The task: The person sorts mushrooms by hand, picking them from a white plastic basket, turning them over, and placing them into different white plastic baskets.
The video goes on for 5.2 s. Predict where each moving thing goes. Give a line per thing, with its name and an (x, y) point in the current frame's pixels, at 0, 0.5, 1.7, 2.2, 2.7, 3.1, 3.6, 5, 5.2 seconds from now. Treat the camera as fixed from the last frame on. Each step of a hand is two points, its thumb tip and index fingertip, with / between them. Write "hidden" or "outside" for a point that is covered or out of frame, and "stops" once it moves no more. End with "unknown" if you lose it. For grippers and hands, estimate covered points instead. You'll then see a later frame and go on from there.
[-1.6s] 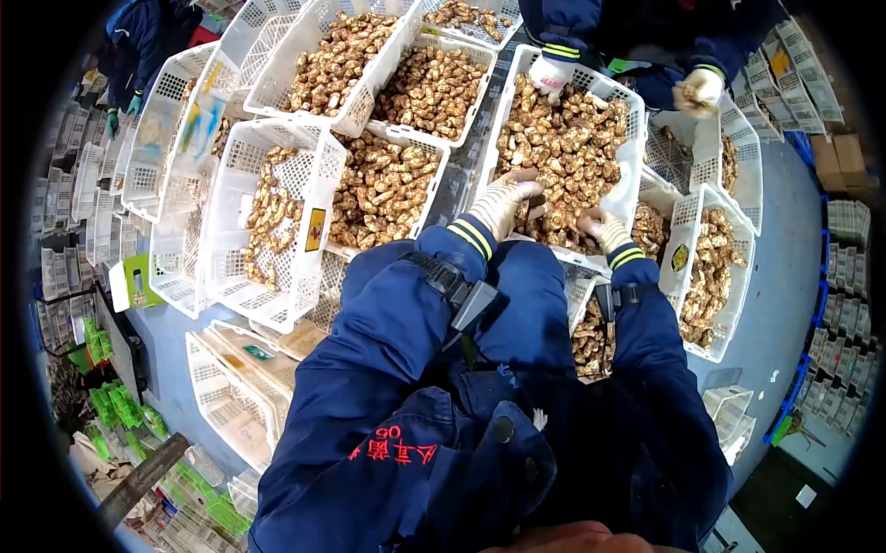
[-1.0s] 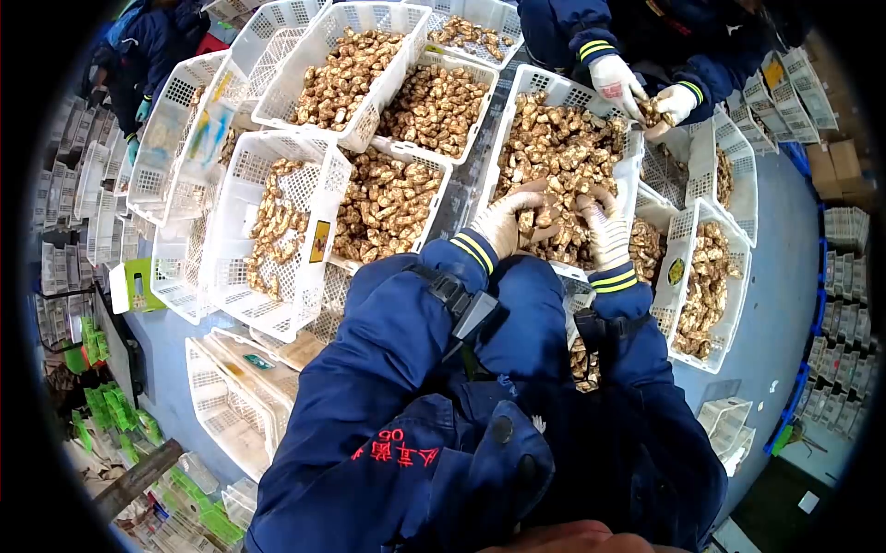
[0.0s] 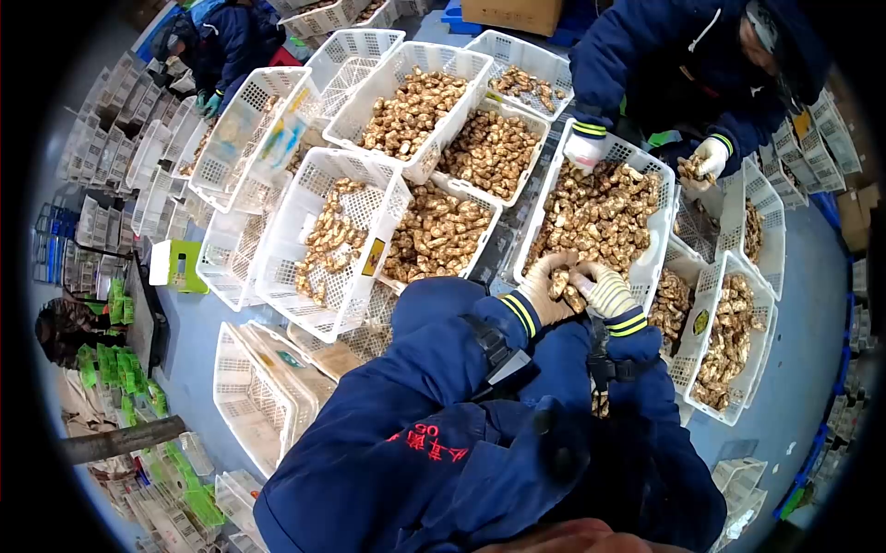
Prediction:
small handful of brown mushrooms: (559, 283) (569, 289) (555, 262) hidden hidden hidden hidden hidden hidden
slender brown mushroom: (574, 297) (606, 258) hidden hidden hidden hidden hidden hidden hidden
left hand: (564, 254)/(581, 255) (563, 256)/(591, 257) (553, 238)/(567, 246) (426, 133)/(442, 140) (521, 200)/(528, 204) (532, 202)/(536, 204) (531, 202)/(534, 204) (539, 209)/(543, 208) (542, 212)/(547, 210)
right hand: (574, 275)/(580, 272) (621, 254)/(601, 248) (635, 260)/(605, 242) (661, 272)/(650, 266) (601, 292)/(612, 270) (591, 278)/(604, 270) (590, 281)/(598, 277) (593, 271)/(590, 246) (597, 263)/(595, 238)

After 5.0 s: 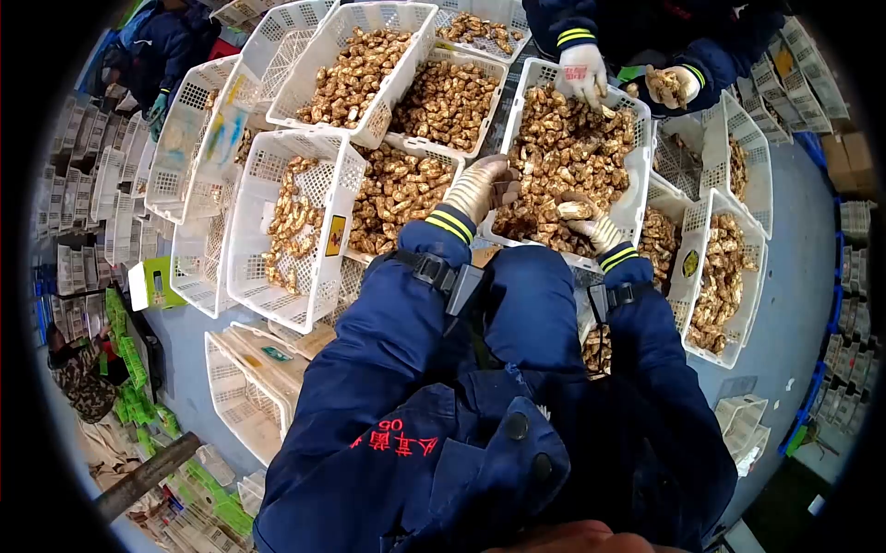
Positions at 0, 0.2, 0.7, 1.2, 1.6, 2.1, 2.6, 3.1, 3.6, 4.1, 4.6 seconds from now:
pale-stemmed mushroom: (572, 210) (572, 203) (709, 254) hidden hidden hidden hidden hidden hidden hidden hidden
handful of round-capped mushrooms: (504, 191) (506, 193) (502, 191) (502, 188) (501, 188) (503, 188) (520, 199) (512, 189) (509, 201) (521, 211) (521, 207)
thick brown mushroom: hidden hidden hidden hidden hidden hidden hidden hidden (574, 210) (570, 200) (597, 223)
left hand: (500, 161)/(506, 159) (503, 165)/(509, 161) (499, 162)/(504, 159) (501, 161)/(507, 159) (502, 161)/(506, 159) (501, 161)/(506, 158) (527, 177)/(532, 181) (517, 166)/(522, 173) (521, 175)/(527, 168) (541, 185)/(536, 173) (533, 178)/(537, 175)
right hand: (569, 221)/(564, 194) (573, 214)/(568, 186) (711, 255)/(705, 244) (660, 263)/(656, 261) (661, 232)/(659, 223) (555, 222)/(551, 210) (559, 200)/(554, 185) (555, 210)/(551, 201) (569, 220)/(579, 202) (556, 213)/(577, 184) (591, 239)/(599, 209)

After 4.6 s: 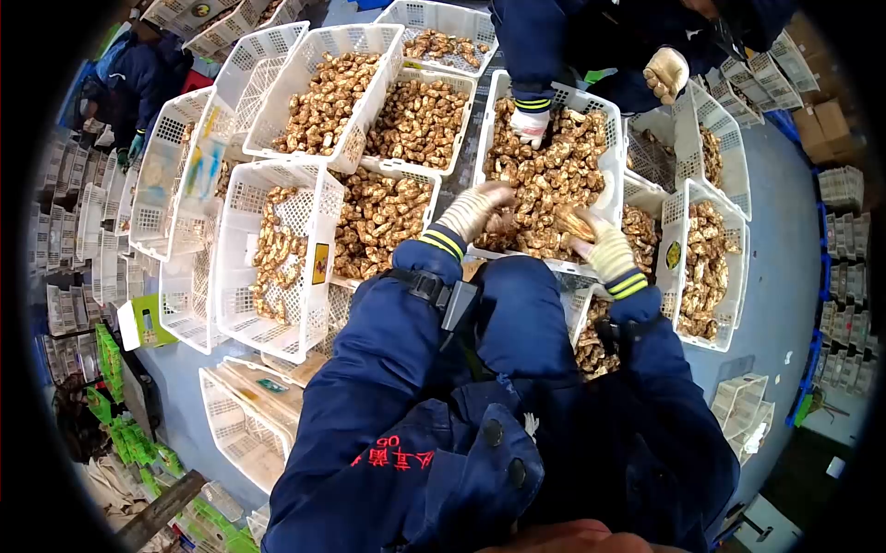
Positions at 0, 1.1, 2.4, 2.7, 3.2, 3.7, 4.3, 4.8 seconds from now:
handful of round-capped mushrooms: (500, 220) (493, 211) (490, 205) (490, 206) (490, 204) (489, 205) (487, 198) (461, 206)
few brown and white mushrooms: hidden hidden (551, 218) (551, 212) (592, 264) hidden hidden hidden
left hand: (509, 190)/(513, 187) (493, 183)/(497, 176) (489, 177)/(493, 172) (490, 177)/(494, 171) (488, 176)/(493, 171) (489, 177)/(492, 171) (489, 173)/(493, 169) (470, 181)/(469, 177)
right hand: (571, 243)/(577, 213) (557, 238)/(558, 227) (570, 204)/(543, 194) (585, 183)/(537, 189) (601, 244)/(584, 252) (573, 210)/(574, 200) (624, 225)/(622, 216) (617, 348)/(616, 345)

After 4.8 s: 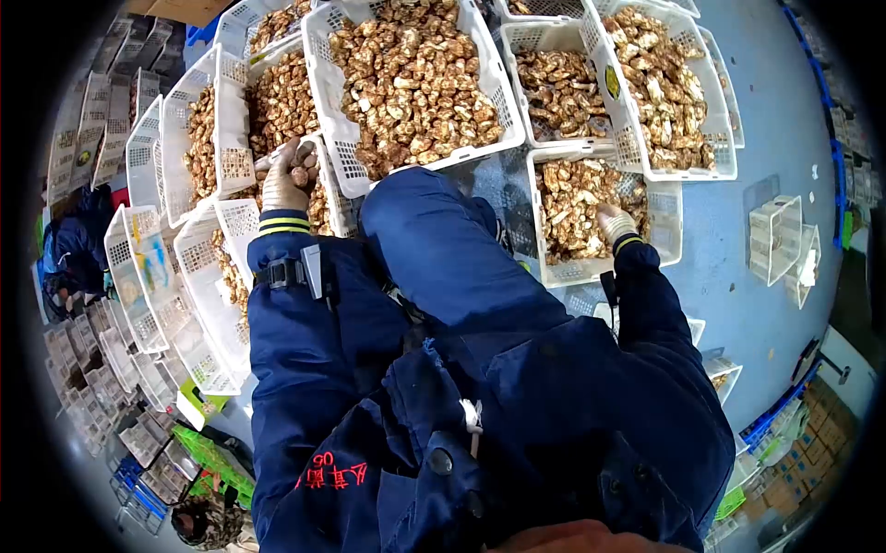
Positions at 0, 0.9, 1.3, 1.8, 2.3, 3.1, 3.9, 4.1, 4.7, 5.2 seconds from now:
handful of round-capped mushrooms: (302, 169) (469, 179) (472, 180) (475, 179) (479, 178) (479, 178) (473, 178) (467, 180) (323, 176) (260, 206)
few short tan mushrooms: hidden hidden hidden hidden hidden (586, 221) (554, 172) (529, 155) hidden hidden
left hand: (291, 144)/(296, 137) (465, 149)/(475, 142) (466, 150)/(479, 144) (471, 148)/(482, 143) (474, 149)/(485, 142) (471, 148)/(483, 143) (461, 155)/(482, 150) (452, 162)/(478, 155) (285, 170)/(307, 143) (228, 204)/(239, 175)
right hand: (598, 213)/(597, 208) (592, 202)/(599, 191) (552, 213)/(546, 199) (609, 202)/(608, 199) (573, 221)/(579, 210) (582, 214)/(582, 210) (607, 139)/(546, 135) (591, 116)/(520, 111) (372, 104)/(345, 94) (308, 149)/(305, 126)

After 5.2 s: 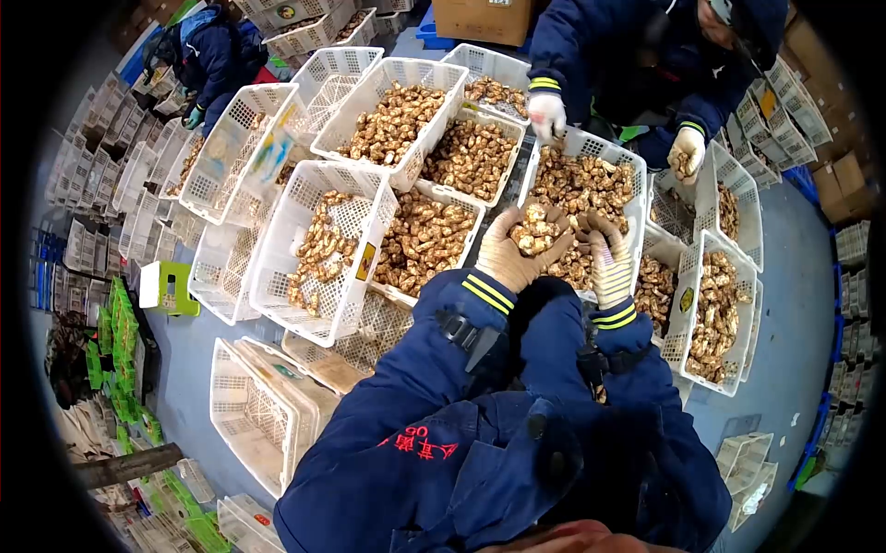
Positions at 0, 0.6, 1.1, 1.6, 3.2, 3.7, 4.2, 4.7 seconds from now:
handful of round-capped mushrooms: (536, 231) (447, 220) (419, 248) (434, 222) (370, 279) hidden hidden hidden
left hand: (513, 206)/(541, 202) (410, 190)/(452, 185) (399, 227)/(421, 227) (409, 193)/(442, 200) (353, 261)/(365, 258) (338, 266)/(349, 254) (480, 168)/(495, 164) (513, 208)/(516, 209)
right hand: (595, 233)/(590, 217) (588, 252)/(579, 243) (578, 253)/(571, 245) (508, 215)/(510, 198) (448, 179)/(444, 165) (559, 224)/(559, 220) (533, 230)/(552, 208) (537, 231)/(556, 210)

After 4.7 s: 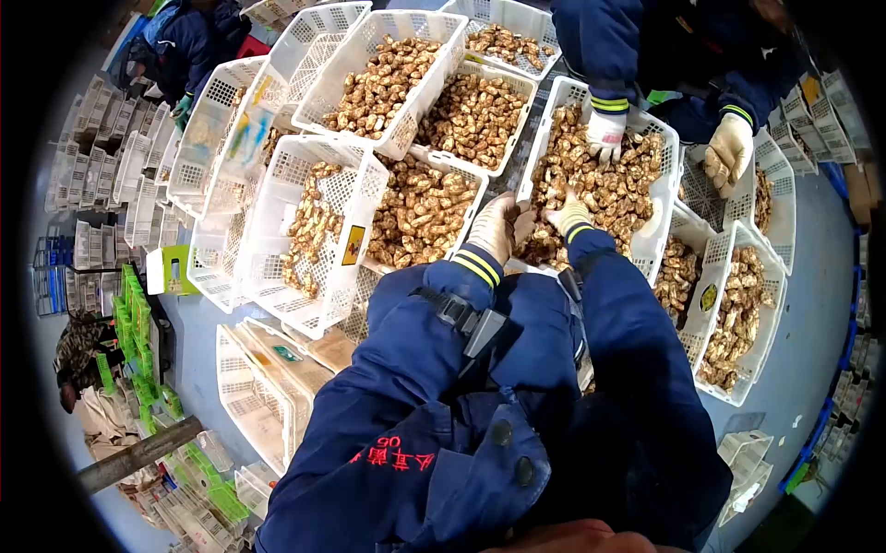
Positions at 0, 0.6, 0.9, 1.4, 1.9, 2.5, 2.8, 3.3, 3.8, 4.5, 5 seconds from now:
long tan mushroom: (556, 192) (538, 216) (541, 205) (545, 205) (615, 317) hidden hidden hidden hidden hidden hidden
plump brown mushroom: hidden hidden hidden hidden hidden hidden (595, 250) (578, 231) (575, 233) (476, 181) (487, 184)
left hand: (511, 196)/(517, 193) (527, 195)/(543, 199) (541, 216)/(543, 196) (548, 229)/(541, 197) (511, 184)/(493, 161) (516, 191)/(504, 176) (525, 197)/(519, 183) (566, 243)/(567, 214) (567, 249)/(567, 213) (476, 157)/(467, 143) (486, 159)/(483, 149)
right hand: (545, 212)/(570, 186) (559, 210)/(553, 201) (562, 209)/(555, 200) (557, 214)/(553, 200) (610, 314)/(614, 305) (557, 246)/(566, 224) (586, 258)/(596, 214) (590, 243)/(603, 206) (580, 243)/(585, 216) (620, 245)/(619, 232) (548, 252)/(546, 237)

